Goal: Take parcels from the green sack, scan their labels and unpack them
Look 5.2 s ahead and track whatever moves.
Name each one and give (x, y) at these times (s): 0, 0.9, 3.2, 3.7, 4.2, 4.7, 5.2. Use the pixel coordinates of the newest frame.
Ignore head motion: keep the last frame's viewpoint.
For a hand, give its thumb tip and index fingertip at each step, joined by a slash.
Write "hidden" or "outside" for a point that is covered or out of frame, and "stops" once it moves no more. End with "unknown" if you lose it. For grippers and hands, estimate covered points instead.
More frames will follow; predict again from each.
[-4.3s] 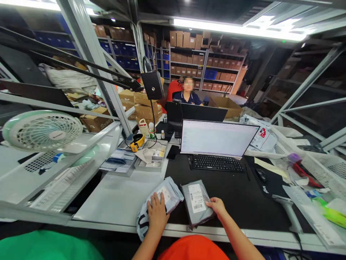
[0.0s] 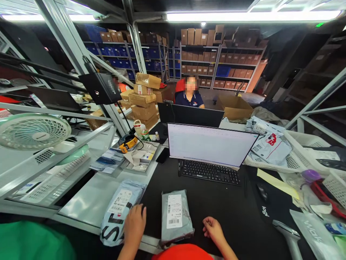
left hand: (144, 208)/(142, 206) (169, 221)/(166, 222) (169, 219)/(165, 219) (167, 219)/(163, 222) (168, 219)/(162, 227) (167, 216)/(160, 229) (168, 215)/(161, 228)

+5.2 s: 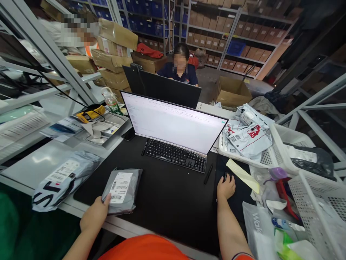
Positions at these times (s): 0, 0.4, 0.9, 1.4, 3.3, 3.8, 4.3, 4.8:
gray plastic parcel with white label: (123, 191) (123, 190) (122, 191) (122, 191) (111, 199) (117, 196) (117, 193) (121, 192)
left hand: (109, 193)/(104, 202) (109, 193)/(103, 201) (108, 194)/(104, 201) (109, 195)/(104, 202) (107, 175)/(101, 175) (109, 198)/(108, 188) (108, 200)/(106, 188) (111, 198)/(108, 188)

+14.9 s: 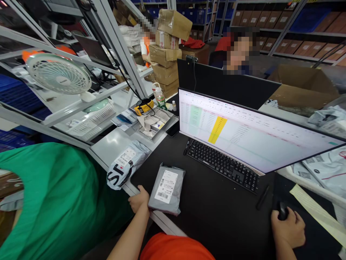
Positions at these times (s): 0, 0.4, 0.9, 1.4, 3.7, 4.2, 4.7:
gray plastic parcel with white label: (168, 188) (168, 188) (168, 188) (168, 188) (177, 191) (175, 191) (163, 179)
black computer mouse: (283, 212) (286, 212) (287, 210) (288, 211) (290, 230) stops
gray handheld barcode scanner: hidden hidden outside outside hidden (222, 236) (189, 217)
left hand: (140, 185)/(133, 199) (140, 185)/(133, 199) (140, 185)/(132, 199) (140, 185)/(132, 199) (169, 195)/(161, 189) (168, 196)/(165, 189) (154, 186)/(151, 172)

